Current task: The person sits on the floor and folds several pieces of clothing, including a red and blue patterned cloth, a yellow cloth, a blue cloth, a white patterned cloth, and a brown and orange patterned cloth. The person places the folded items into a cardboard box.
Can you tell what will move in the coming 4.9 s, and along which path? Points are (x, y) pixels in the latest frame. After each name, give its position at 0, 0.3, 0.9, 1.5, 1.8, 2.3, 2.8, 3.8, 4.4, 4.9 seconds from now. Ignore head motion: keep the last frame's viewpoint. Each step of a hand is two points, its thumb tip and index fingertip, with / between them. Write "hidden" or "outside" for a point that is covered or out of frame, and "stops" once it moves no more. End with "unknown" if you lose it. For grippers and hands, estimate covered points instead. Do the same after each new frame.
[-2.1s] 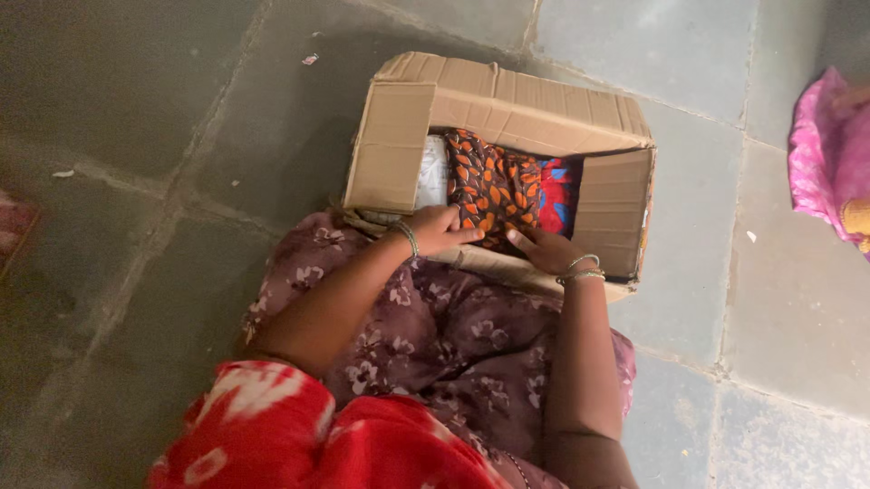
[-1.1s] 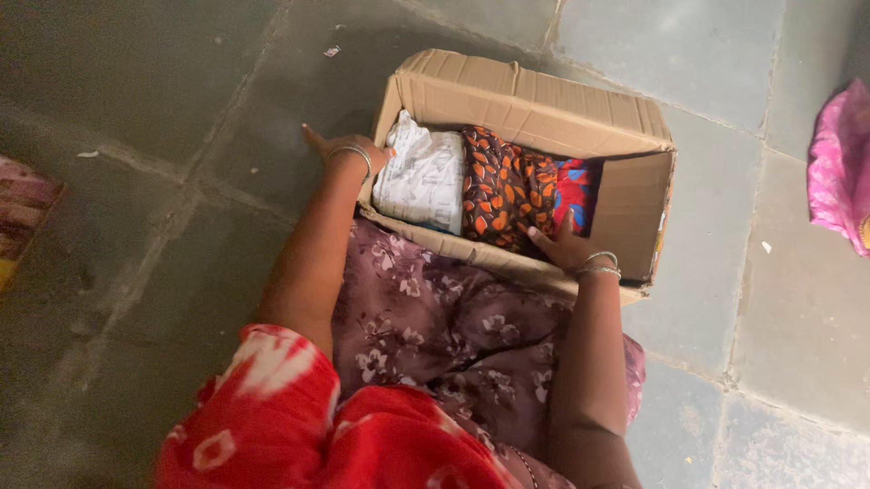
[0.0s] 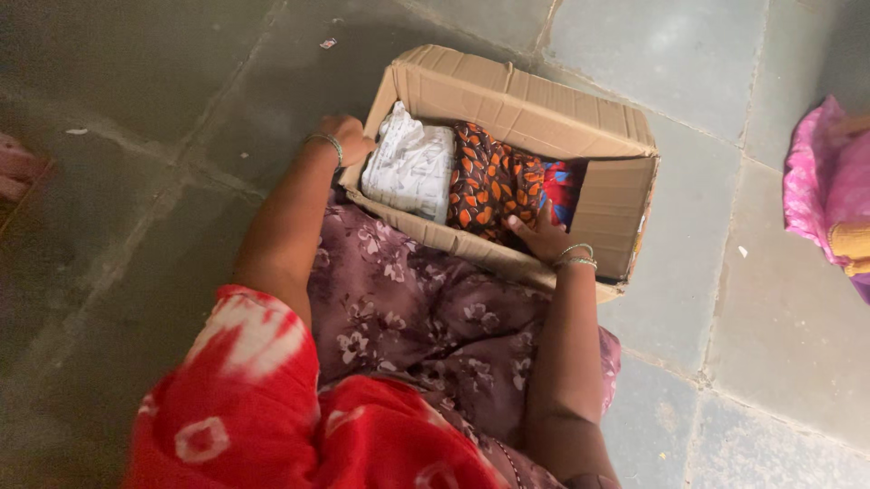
brown and orange patterned cloth: (492, 182) (492, 182) (492, 182) (492, 182) (499, 186) (263, 106) (216, 219) stops
white patterned cloth: (411, 166) (411, 166) (411, 166) (411, 166) (411, 166) (411, 166) (420, 180) hidden (253, 195) (253, 195)
left hand: (373, 143)/(355, 140) (371, 127)/(351, 134) (397, 153)/(373, 82) (452, 162)/(414, 116) (491, 194)/(473, 197) (216, 33)/(234, 42) (406, 185)/(392, 152) unknown
right hand: (513, 224)/(554, 203) (513, 212)/(556, 183) (580, 235)/(655, 199) (582, 236)/(642, 212) (583, 235)/(636, 215) (578, 232)/(631, 214) (576, 235)/(629, 217) (580, 236)/(633, 216) stops

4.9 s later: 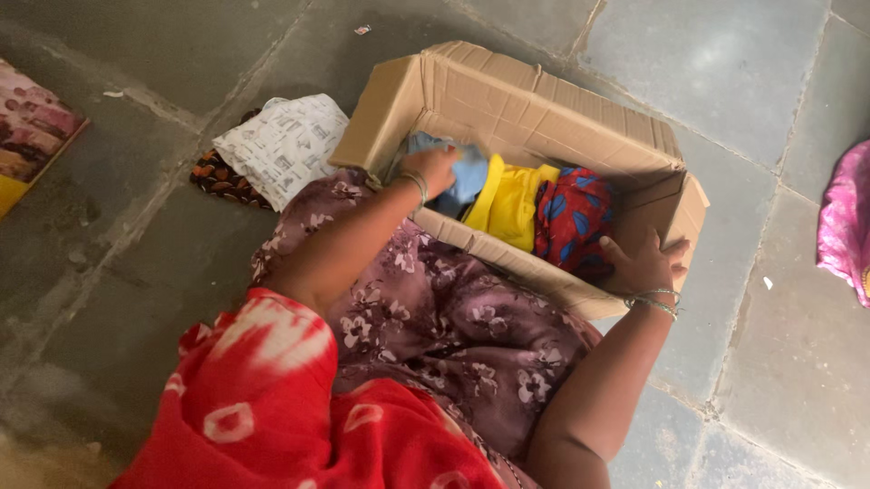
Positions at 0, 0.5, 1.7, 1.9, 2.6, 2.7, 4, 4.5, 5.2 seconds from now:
light blue cloth: (453, 174) (371, 50) (325, 143) stops
yellow cloth: (510, 201) (510, 201) (516, 200) (520, 203) (293, 101) (288, 134) (268, 151) stops
red cloth with blue leaf pattern: (575, 217) (575, 217) (575, 217) (575, 217) (575, 217) (575, 217) (566, 216) (567, 203) (527, 337)
left hand: (447, 171)/(447, 164) (255, 14)/(248, 31) (520, 206)/(481, 167) (515, 202)/(503, 188) (259, 103)/(234, 97) (253, 114)/(223, 114) (413, 221)/(411, 187) (436, 207)/(434, 177) (423, 245)/(455, 258)
right hand: (601, 245)/(654, 231) (599, 243)/(651, 225) (598, 241)/(652, 227) (597, 240)/(654, 228) (600, 242)/(654, 232) (600, 242)/(655, 232) (532, 247)/(553, 237) (611, 182)/(598, 159) (630, 410)/(634, 395)

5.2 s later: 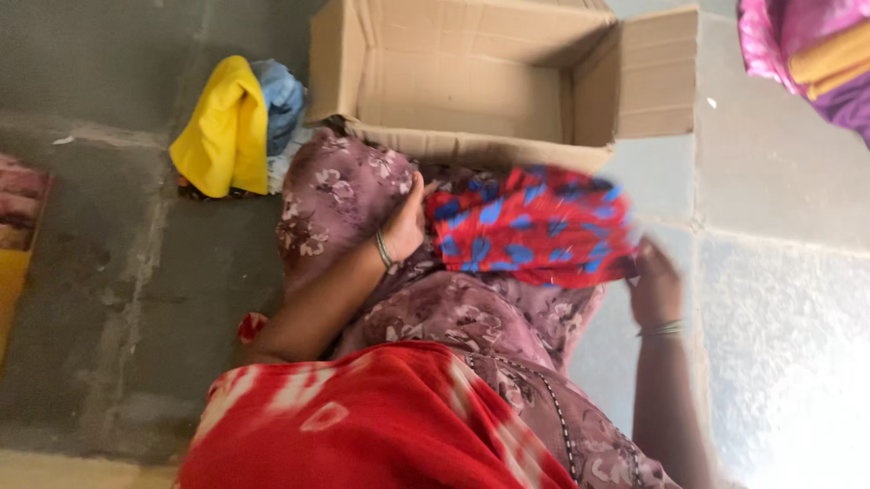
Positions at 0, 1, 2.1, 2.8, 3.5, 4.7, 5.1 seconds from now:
red cloth with blue leaf pattern: (533, 227) (557, 227) (550, 235) (516, 257) (485, 219) (457, 223) (477, 226)
left hand: (412, 177)/(442, 186) (483, 267)/(503, 239) (489, 212)/(488, 204) (491, 257)/(485, 249) (434, 187)/(454, 183) (305, 159)/(327, 154) (314, 178)/(337, 164)
right hand: (641, 249)/(640, 237) (563, 294)/(588, 273) (641, 279)/(640, 279) (536, 226)/(555, 188) (563, 226)/(563, 208) (683, 233)/(658, 210) (700, 252)/(673, 223)

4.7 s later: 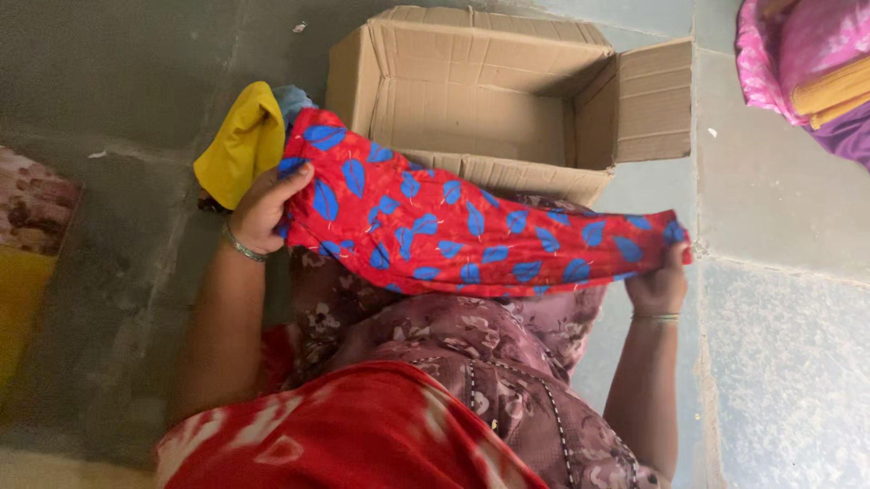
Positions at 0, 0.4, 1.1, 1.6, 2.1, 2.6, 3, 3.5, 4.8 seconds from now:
red cloth with blue leaf pattern: (455, 231) (477, 233) (436, 234) (411, 225) (411, 225) (276, 186) (333, 207) (347, 212) (363, 208)
left hand: (303, 168)/(325, 164) (313, 187)/(337, 173) (346, 175)/(383, 178) (353, 184)/(349, 181) (362, 189)/(351, 178) (134, 146)/(177, 117) (276, 187)/(289, 172) (390, 230)/(355, 173) (415, 246)/(386, 196)
right hand: (686, 240)/(660, 217) (706, 260)/(678, 231) (511, 241)/(523, 178) (497, 280)/(512, 243) (497, 266)/(503, 253) (497, 264)/(501, 256) (499, 266)/(505, 256) (441, 186)/(439, 169) (431, 188)/(414, 207)

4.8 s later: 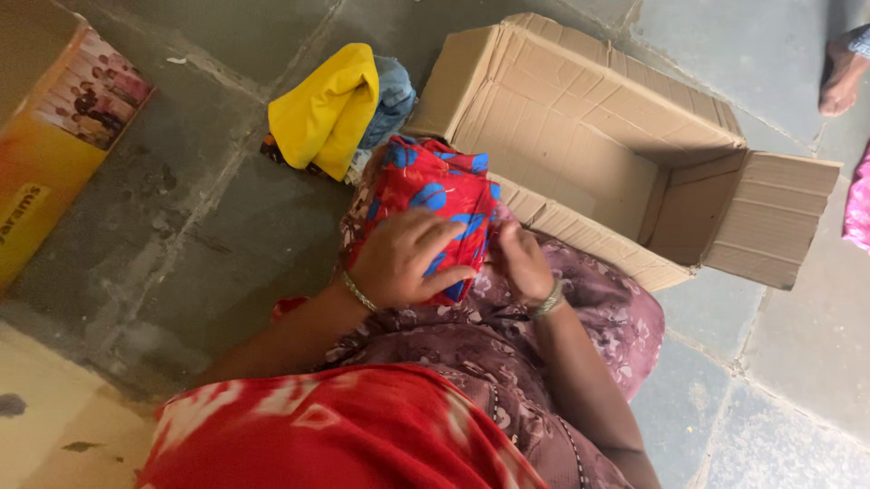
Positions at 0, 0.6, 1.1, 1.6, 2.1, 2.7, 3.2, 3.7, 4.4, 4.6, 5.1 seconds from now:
yellow cloth: (325, 113) (325, 113) (325, 113) (325, 113) (320, 105) (583, 206) (564, 323) (565, 324) (550, 315) (546, 310) (569, 333)
red cloth with blue leaf pattern: (428, 215) (600, 188) (534, 130) (500, 131) stops
left hand: (472, 280)/(462, 218) (445, 241)/(413, 169) (447, 230)/(425, 169) (405, 166)/(376, 111) (367, 93)/(351, 88) (516, 111)/(556, 111) (550, 266)/(554, 247) (555, 371)/(571, 345) (515, 227)/(526, 231) (524, 244)/(527, 247) (535, 264)/(539, 262)
right hand: (502, 221)/(474, 229) (636, 186)/(651, 175) (572, 124)/(579, 119) (617, 221)/(635, 208) (633, 276)/(638, 284) (647, 289)/(639, 295) (680, 322)/(663, 324) (650, 306)/(646, 311) (653, 311)/(639, 313) (654, 312)/(642, 311) (678, 338)/(717, 345)

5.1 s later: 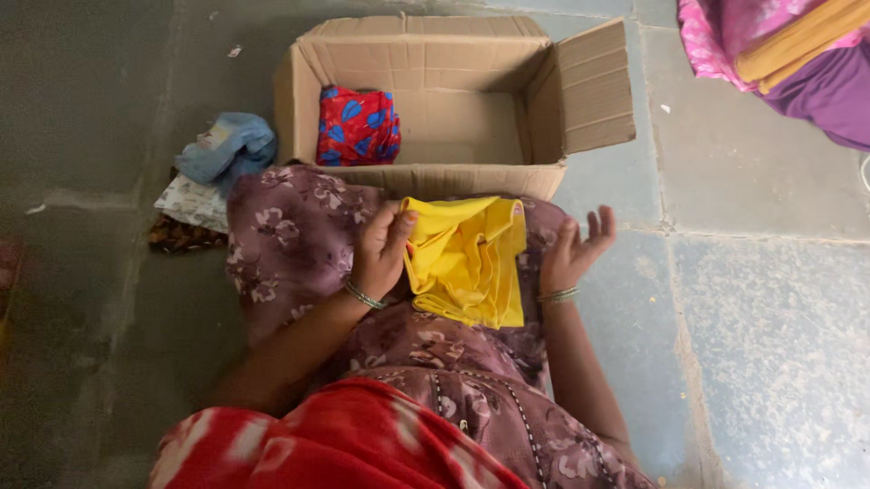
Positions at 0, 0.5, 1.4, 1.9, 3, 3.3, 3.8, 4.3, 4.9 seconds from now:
yellow cloth: (465, 259) (404, 271) (322, 247) (411, 259) (415, 306) (416, 294) (431, 262) (586, 166) (518, 268)
left hand: (413, 219)/(419, 217) (316, 209)/(324, 196) (49, 203)/(64, 191) (359, 195)/(356, 191) (436, 294)/(440, 278) (401, 256)/(407, 237) (359, 205)/(352, 179) (510, 52)/(515, 46) (431, 304)/(441, 299)
right hand: (572, 219)/(608, 209) (488, 237)/(486, 225) (606, 239)/(609, 232) (549, 264)/(536, 246) (445, 306)/(453, 267) (471, 255)/(491, 244) (552, 296)/(572, 229) (719, 158)/(724, 152) (523, 365)/(517, 328)

